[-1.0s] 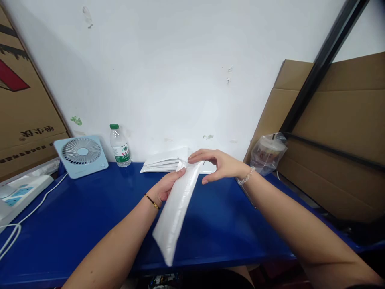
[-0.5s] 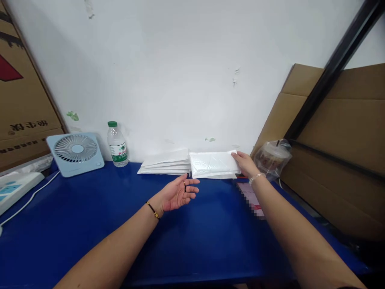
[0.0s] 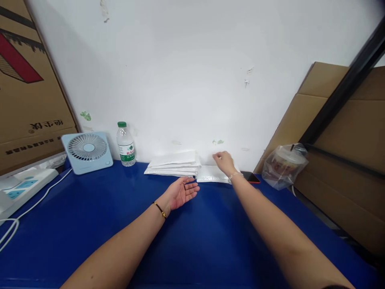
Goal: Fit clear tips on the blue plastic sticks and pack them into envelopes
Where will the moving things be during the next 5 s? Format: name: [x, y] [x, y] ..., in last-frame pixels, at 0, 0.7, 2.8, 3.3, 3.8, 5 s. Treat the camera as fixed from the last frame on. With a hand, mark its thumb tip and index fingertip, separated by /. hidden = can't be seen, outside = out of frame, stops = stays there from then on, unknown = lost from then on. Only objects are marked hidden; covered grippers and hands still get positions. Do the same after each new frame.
long white bubble envelope: [173, 158] [170, 176] [169, 171] [178, 170] hidden [151, 201]
left hand: [189, 177]/[194, 179] [169, 165]/[172, 165] [158, 155]/[168, 154] [166, 160]/[173, 158] unknown
right hand: [214, 156]/[215, 158] [205, 197]/[201, 192] [204, 193]/[200, 188] [200, 194]/[201, 193] [211, 190]/[211, 191] [206, 200]/[208, 199]

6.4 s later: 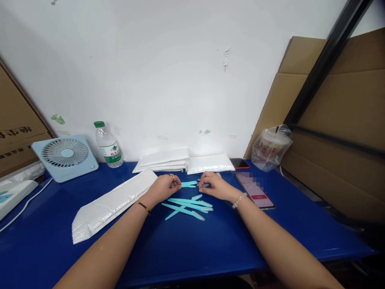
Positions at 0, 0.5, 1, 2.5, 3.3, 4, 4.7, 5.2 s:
bunch of light blue plastic sticks: [188, 205] [190, 202] [190, 203] [189, 201] [188, 199] [184, 195] [184, 191] [187, 187]
left hand: [182, 187]/[181, 187] [189, 194]/[184, 198] [181, 187]/[181, 188] [190, 197]/[184, 201] [192, 198]/[190, 198] [189, 206]/[187, 207] [188, 210]/[186, 205] [185, 190]/[182, 192]
right hand: [200, 190]/[201, 189] [200, 192]/[201, 192] [204, 185]/[206, 185] [201, 196]/[202, 196] [204, 200]/[206, 198] [202, 193]/[203, 194] [203, 190]/[202, 191] [203, 189]/[202, 190]

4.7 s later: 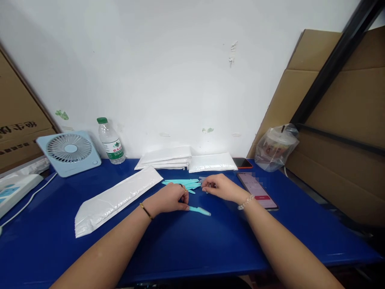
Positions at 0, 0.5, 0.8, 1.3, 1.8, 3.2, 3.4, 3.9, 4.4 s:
left hand: [189, 209]/[187, 204] [186, 189]/[183, 190] [185, 181]/[183, 183] [182, 182]/[183, 181] [186, 185]/[186, 185] [182, 181]/[182, 185] [183, 181]/[182, 185] [186, 186]/[185, 190] [183, 190]/[183, 188]
right hand: [204, 189]/[203, 190] [205, 188]/[203, 189] [207, 173]/[206, 172] [207, 174]/[208, 177] [202, 179]/[202, 183] [207, 178]/[205, 178] [206, 175]/[207, 179] [200, 183]/[201, 189] [214, 187]/[212, 185]

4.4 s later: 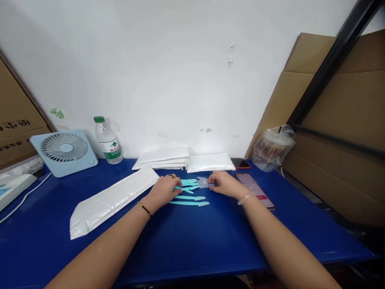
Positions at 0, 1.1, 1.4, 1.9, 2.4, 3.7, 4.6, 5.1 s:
left hand: [181, 190]/[181, 188] [181, 185]/[180, 186] [184, 188]/[183, 191] [178, 188]/[179, 187] [181, 182]/[178, 187] [178, 179]/[177, 183] [182, 181]/[182, 184] [178, 183]/[179, 183]
right hand: [212, 186]/[210, 185] [202, 179]/[202, 182] [199, 184]/[197, 186] [208, 188]/[206, 189] [201, 186]/[203, 185] [205, 182]/[204, 184] [199, 178]/[198, 182] [209, 181]/[212, 183]

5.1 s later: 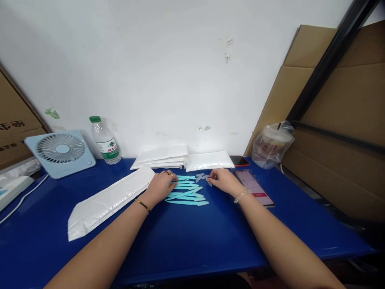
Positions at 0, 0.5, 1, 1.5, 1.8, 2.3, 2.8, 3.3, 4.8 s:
bunch of light blue plastic sticks: [186, 191] [186, 192] [186, 192] [185, 193] [185, 193] [185, 193] [185, 193] [185, 193] [189, 203]
left hand: [177, 182]/[178, 182] [176, 182]/[176, 185] [181, 182]/[179, 184] [173, 178]/[175, 172] [172, 178]/[172, 180] [175, 176]/[175, 179] [178, 178]/[178, 180] [177, 185]/[176, 187] [189, 196]/[190, 188]
right hand: [209, 179]/[211, 181] [204, 174]/[205, 174] [199, 179]/[201, 178] [209, 177]/[206, 175] [209, 179]/[209, 181] [205, 170]/[205, 172] [200, 173]/[199, 175] [204, 180]/[203, 181] [205, 177]/[203, 178]

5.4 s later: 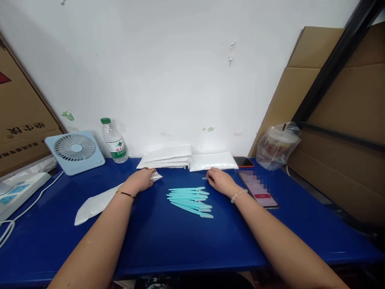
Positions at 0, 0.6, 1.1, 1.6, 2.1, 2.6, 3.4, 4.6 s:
bunch of light blue plastic sticks: [190, 201] [190, 190] [186, 175] [191, 181] [194, 183] [194, 184] [196, 181] [197, 181]
left hand: [153, 183]/[156, 170] [181, 196]/[184, 193] [192, 178]/[194, 183] [197, 187]/[201, 187] [199, 188]/[204, 190] [197, 184]/[203, 190] [197, 182]/[193, 191] [197, 182]/[194, 189]
right hand: [210, 178]/[208, 179] [210, 179]/[208, 180] [212, 169]/[208, 169] [199, 175]/[198, 178] [200, 173]/[200, 177] [216, 161]/[211, 162] [216, 163]/[215, 163] [215, 164]/[217, 168]

